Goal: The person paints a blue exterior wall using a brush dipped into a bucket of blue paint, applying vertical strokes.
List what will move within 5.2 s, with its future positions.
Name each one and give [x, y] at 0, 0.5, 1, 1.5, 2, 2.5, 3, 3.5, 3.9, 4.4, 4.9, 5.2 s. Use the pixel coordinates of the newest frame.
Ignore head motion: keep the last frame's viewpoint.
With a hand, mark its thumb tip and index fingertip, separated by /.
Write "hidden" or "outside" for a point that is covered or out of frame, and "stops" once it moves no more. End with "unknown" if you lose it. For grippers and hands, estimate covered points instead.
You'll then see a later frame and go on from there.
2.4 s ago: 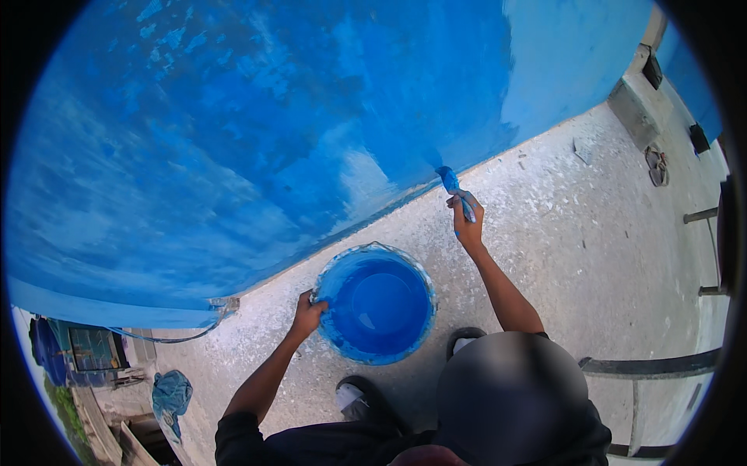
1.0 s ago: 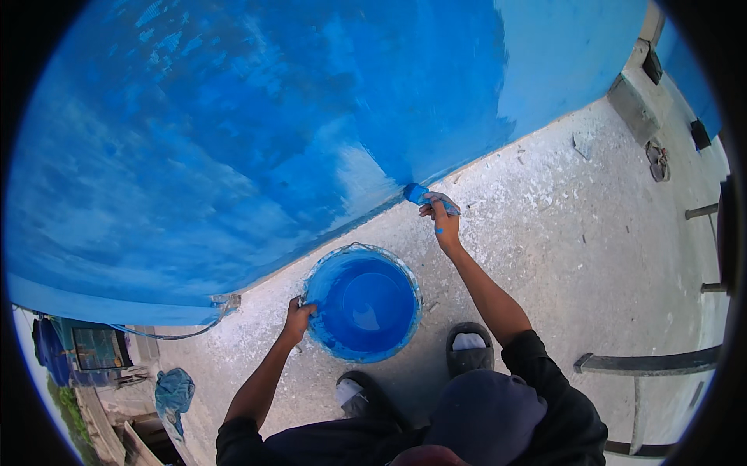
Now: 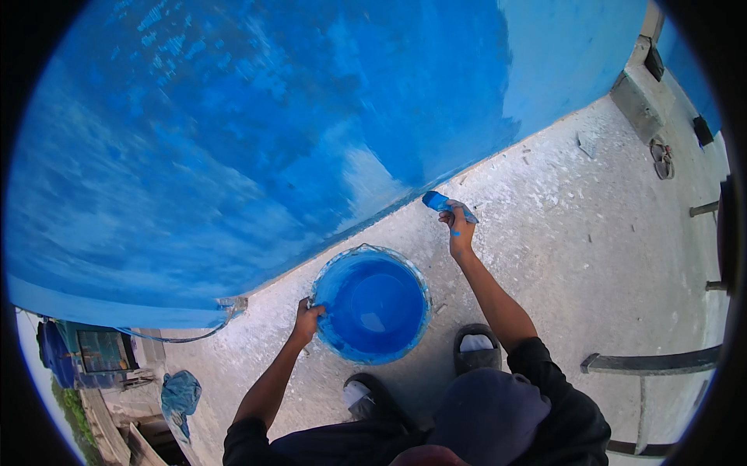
blue paintbrush: [447, 206] [465, 191] [467, 178] [474, 179] [424, 209] [476, 174] [497, 171] [478, 151] [476, 150] [473, 171] [471, 135] [466, 128]
right hand: [455, 205]/[448, 203] [474, 193]/[466, 188] [472, 177]/[464, 172] [481, 177]/[473, 172] [429, 205]/[420, 206] [481, 173]/[473, 169] [502, 168]/[496, 162] [491, 155]/[481, 147] [490, 147]/[478, 140] [483, 166]/[474, 161] [492, 142]/[478, 129] [486, 124]/[469, 116]

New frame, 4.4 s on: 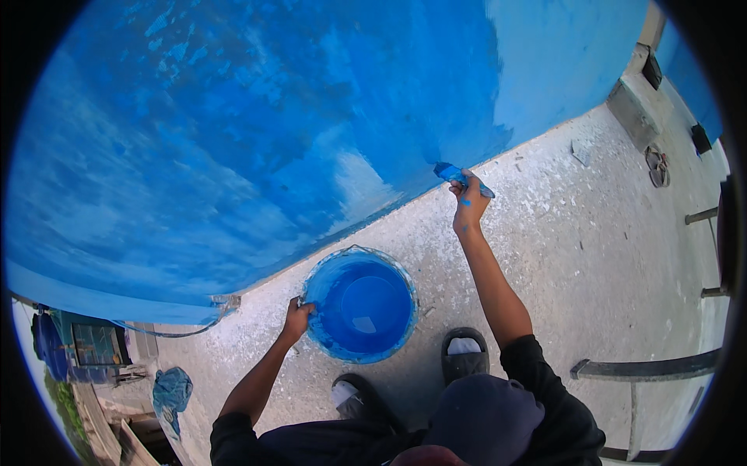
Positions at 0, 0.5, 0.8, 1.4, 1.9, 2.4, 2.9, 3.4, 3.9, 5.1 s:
blue paint bucket: [361, 305] [362, 303] [367, 302] [376, 300] [377, 301] [377, 301] [386, 299] [397, 299] [395, 302] [403, 306]
blue paintbrush: [461, 178] [458, 142] [452, 135] [424, 200] [403, 160] [389, 283] [401, 293] [416, 299] [421, 300] [415, 314]
left hand: [311, 306]/[306, 298] [313, 305]/[309, 300] [320, 304]/[321, 302] [331, 304]/[331, 303] [338, 302]/[339, 307] [339, 299]/[340, 302] [351, 279]/[351, 272] [364, 276]/[363, 259] [366, 281]/[365, 262] [378, 288]/[377, 265]
right hand: [471, 173]/[462, 168] [478, 149]/[466, 136] [472, 131]/[456, 124] [429, 192]/[425, 189] [425, 162]/[412, 155] [391, 283]/[389, 288] [404, 299]/[401, 297] [416, 305]/[413, 302] [417, 302]/[416, 305] [407, 314]/[403, 307]

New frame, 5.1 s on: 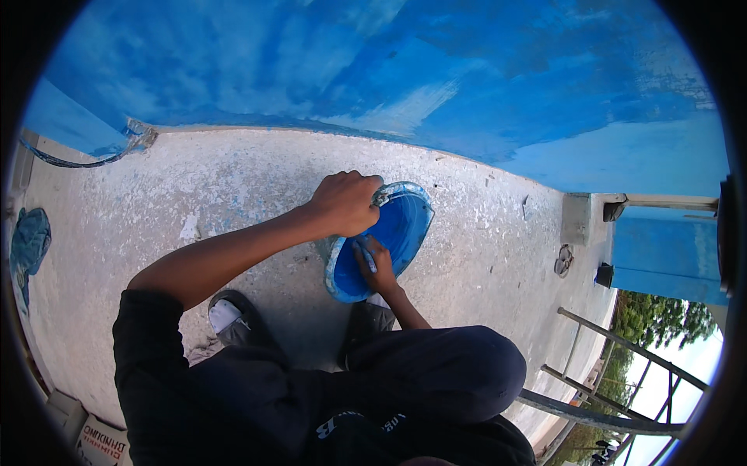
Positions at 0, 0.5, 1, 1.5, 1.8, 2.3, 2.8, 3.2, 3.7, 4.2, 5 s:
blue paint bucket: [377, 242] [375, 245] [374, 245] [375, 241] [357, 225] [302, 234] stops
blue paintbrush: [364, 252] [372, 242] [370, 253] [364, 245] [385, 225] [456, 144] [405, 153] [466, 133] [380, 158] [453, 136] [480, 132]
left hand: [366, 211]/[367, 186] [365, 211]/[364, 195] [362, 215]/[365, 191] [362, 209]/[362, 184] [330, 183]/[324, 182] [256, 204]/[257, 204] [252, 205]/[253, 194] [254, 199]/[253, 197] [253, 196]/[253, 194] [252, 199]/[250, 194] [251, 202]/[249, 192]
right hand: [356, 247]/[354, 238] [365, 238]/[357, 235] [361, 244]/[360, 236] [356, 244]/[356, 235] [401, 228]/[384, 224] [477, 174]/[464, 150] [417, 158]/[409, 148] [482, 158]/[474, 137] [394, 163]/[386, 155] [469, 166]/[462, 142] [495, 166]/[489, 139]

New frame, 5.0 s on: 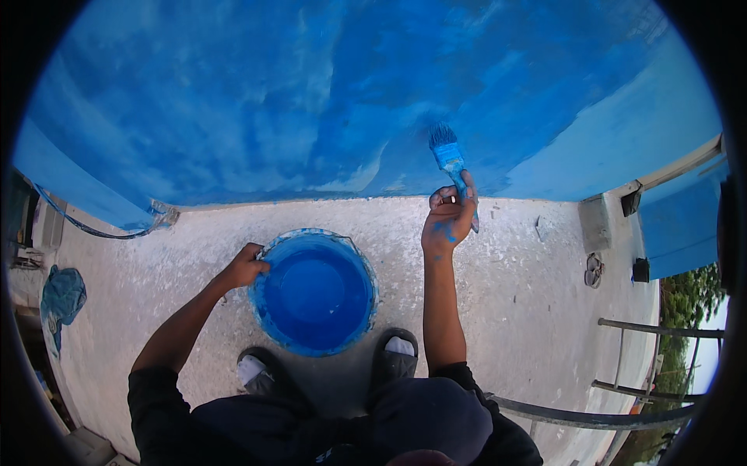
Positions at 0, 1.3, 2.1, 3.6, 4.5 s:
blue paintbrush: [454, 169] [398, 211] [405, 214] [395, 216] [412, 212]
right hand: [473, 197]/[466, 172] [408, 215]/[402, 206] [414, 216]/[406, 209] [405, 219]/[397, 212] [422, 215]/[417, 206]

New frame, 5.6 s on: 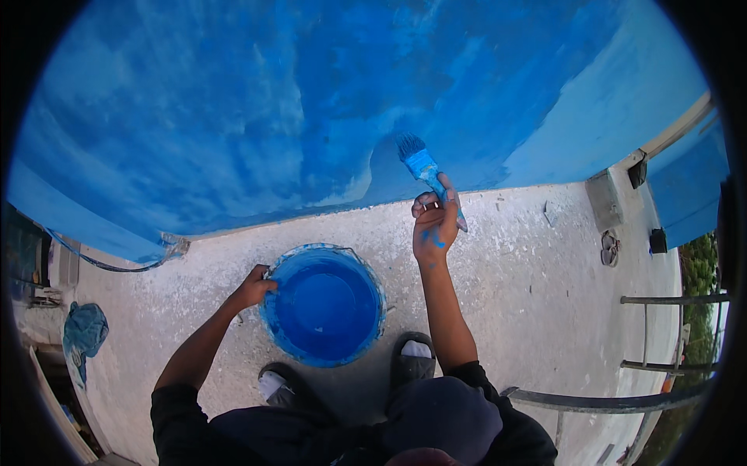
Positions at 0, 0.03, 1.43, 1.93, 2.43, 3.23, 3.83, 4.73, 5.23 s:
blue paintbrush: [430, 176] [429, 177] [404, 166] [381, 211] [389, 193] [379, 212] [391, 197] [379, 212] [381, 214]
right hand: [453, 194]/[442, 174] [448, 196]/[438, 177] [426, 173]/[412, 164] [392, 213]/[384, 208] [400, 199]/[390, 191] [386, 213]/[379, 209] [402, 202]/[391, 195] [386, 212]/[378, 208] [389, 215]/[381, 210]

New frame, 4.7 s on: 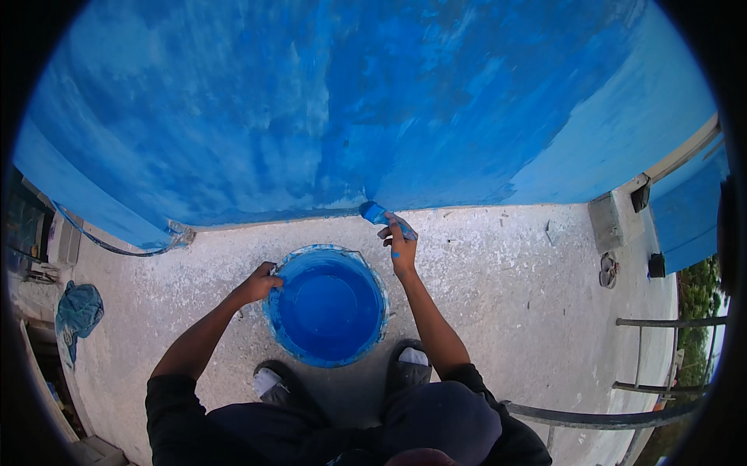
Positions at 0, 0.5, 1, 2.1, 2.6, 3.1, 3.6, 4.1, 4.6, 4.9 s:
blue paint bucket: [326, 305] [327, 306] [325, 307] [326, 307] [326, 306] [298, 319] [292, 328] [274, 331] [253, 323] [253, 321]
blue paintbrush: [386, 219] [388, 221] [378, 218] [388, 218] [384, 223] [391, 219] [365, 230] [326, 234] [383, 230] [303, 242]
left hand: [278, 289]/[281, 285] [280, 283]/[282, 277] [279, 283]/[280, 277] [278, 287]/[280, 273] [281, 280]/[281, 267] [249, 307]/[251, 297] [242, 332]/[245, 325] [222, 337]/[226, 329] [203, 328]/[207, 322] [203, 324]/[207, 319]
right hand: [393, 219]/[386, 215] [396, 222]/[388, 217] [383, 220]/[377, 215] [395, 222]/[388, 216] [391, 226]/[384, 221] [392, 226]/[387, 219] [366, 238]/[363, 230] [327, 243]/[324, 235] [376, 238]/[375, 230] [308, 251]/[304, 242]

